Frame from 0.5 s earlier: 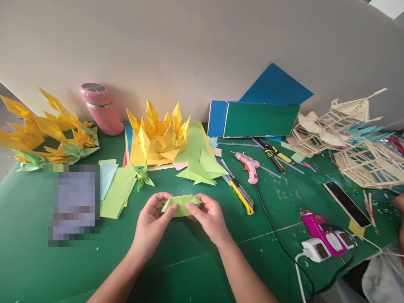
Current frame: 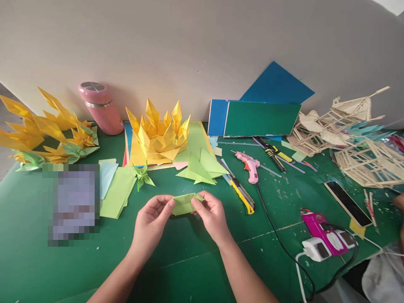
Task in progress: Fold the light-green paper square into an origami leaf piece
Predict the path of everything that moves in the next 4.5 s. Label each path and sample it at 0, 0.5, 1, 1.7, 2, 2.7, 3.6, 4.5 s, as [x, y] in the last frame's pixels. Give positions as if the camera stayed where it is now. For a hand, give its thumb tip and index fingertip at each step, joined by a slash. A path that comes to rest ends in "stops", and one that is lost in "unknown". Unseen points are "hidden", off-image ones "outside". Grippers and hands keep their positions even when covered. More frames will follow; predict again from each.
light-green folded origami paper: [184, 204] [184, 204] [183, 204] [180, 208] [183, 206] [185, 215] stops
left hand: [179, 201]/[174, 203] [178, 202]/[171, 204] [178, 202]/[171, 206] [174, 199]/[171, 204] [178, 203]/[171, 204] [173, 219]/[181, 223] [163, 228]/[175, 224] [176, 218]/[180, 217]
right hand: [191, 198]/[192, 206] [191, 199]/[193, 207] [191, 200]/[192, 207] [188, 203]/[190, 210] [191, 201]/[193, 209] [200, 212]/[188, 218] [199, 233]/[187, 218] [208, 233]/[197, 215]

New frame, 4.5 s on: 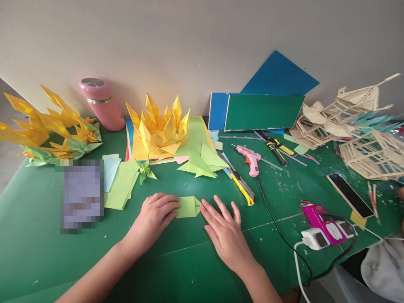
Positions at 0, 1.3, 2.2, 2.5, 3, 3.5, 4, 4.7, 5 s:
right hand: [208, 223]/[198, 206] [198, 211]/[186, 206] [191, 214]/[188, 211] [191, 211]/[186, 213] [194, 208]/[192, 216] [194, 205]/[193, 213] stops

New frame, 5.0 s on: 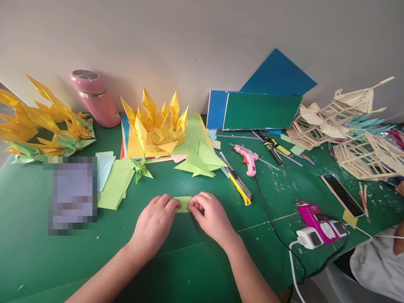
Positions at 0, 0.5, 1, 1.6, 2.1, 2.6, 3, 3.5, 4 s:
left hand: [174, 205]/[178, 210] [168, 207]/[180, 210] [163, 210]/[181, 211] [175, 205]/[178, 210] [178, 206]/[179, 208] [176, 205]/[177, 206] [177, 207]/[178, 211] [171, 211]/[180, 212] [173, 209]/[178, 212]
right hand: [193, 205]/[192, 212] [193, 206]/[188, 211] [196, 207]/[188, 209] [187, 206]/[183, 199] [189, 200]/[183, 200] [190, 202]/[183, 206] [189, 206]/[180, 206] [190, 207]/[181, 204] [193, 208]/[184, 202]

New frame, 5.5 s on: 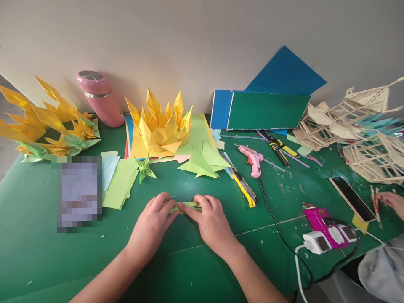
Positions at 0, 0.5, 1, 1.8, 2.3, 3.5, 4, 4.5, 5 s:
left hand: [177, 208]/[177, 208] [178, 209]/[178, 208] [175, 212]/[187, 205] [173, 213]/[190, 208] [176, 214]/[192, 209] [187, 207]/[189, 211] [183, 210]/[190, 210] [182, 210]/[191, 208] [181, 209]/[191, 205]
right hand: [198, 210]/[177, 203] [197, 210]/[177, 203] [196, 210]/[182, 203] [197, 206]/[192, 203] [197, 208]/[191, 203] [198, 205]/[194, 202] [196, 204]/[191, 206] stops

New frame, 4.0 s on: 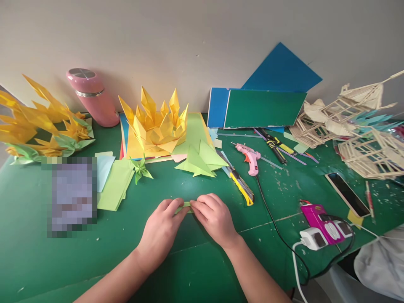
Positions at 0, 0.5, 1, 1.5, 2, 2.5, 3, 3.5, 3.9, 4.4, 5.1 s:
light-green folded origami paper: [187, 207] [188, 206] [188, 206] [189, 206] [190, 206] [190, 207] [188, 207] [188, 206] [189, 204] [188, 205] [188, 189]
left hand: [180, 210]/[187, 210] [179, 210]/[189, 208] [178, 209]/[188, 205] [179, 208]/[189, 208] [179, 208]/[188, 207] [181, 209]/[189, 205] [184, 206]/[187, 209] [183, 204]/[186, 208] [183, 203]/[186, 208] [188, 208]/[188, 209] [190, 190]/[186, 194]
right hand: [194, 204]/[189, 206] [194, 204]/[189, 207] [197, 205]/[188, 204] [206, 204]/[189, 203] [212, 200]/[199, 199] [197, 199]/[194, 203] [194, 205]/[192, 209] [193, 206]/[193, 208] [195, 201]/[191, 200] [192, 202]/[189, 203] [191, 190]/[191, 176]

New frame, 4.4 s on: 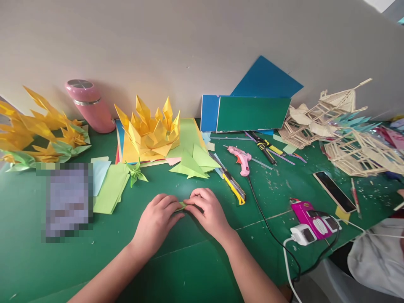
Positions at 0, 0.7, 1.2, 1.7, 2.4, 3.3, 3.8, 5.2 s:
light-green folded origami paper: [182, 206] [181, 191] [182, 196] [182, 196] [183, 196] [182, 197] [178, 194] [173, 191]
left hand: [182, 209]/[182, 210] [183, 191]/[180, 196] [183, 190]/[178, 202] [183, 191]/[177, 201] [185, 194]/[181, 202] [185, 193]/[183, 201] [182, 190]/[178, 196] [178, 187]/[173, 190]
right hand: [185, 204]/[183, 205] [184, 191]/[184, 179] [184, 197]/[183, 191] [183, 197]/[181, 189] [183, 197]/[184, 195] [183, 194]/[183, 194] [187, 195]/[191, 192] [198, 191]/[193, 179]

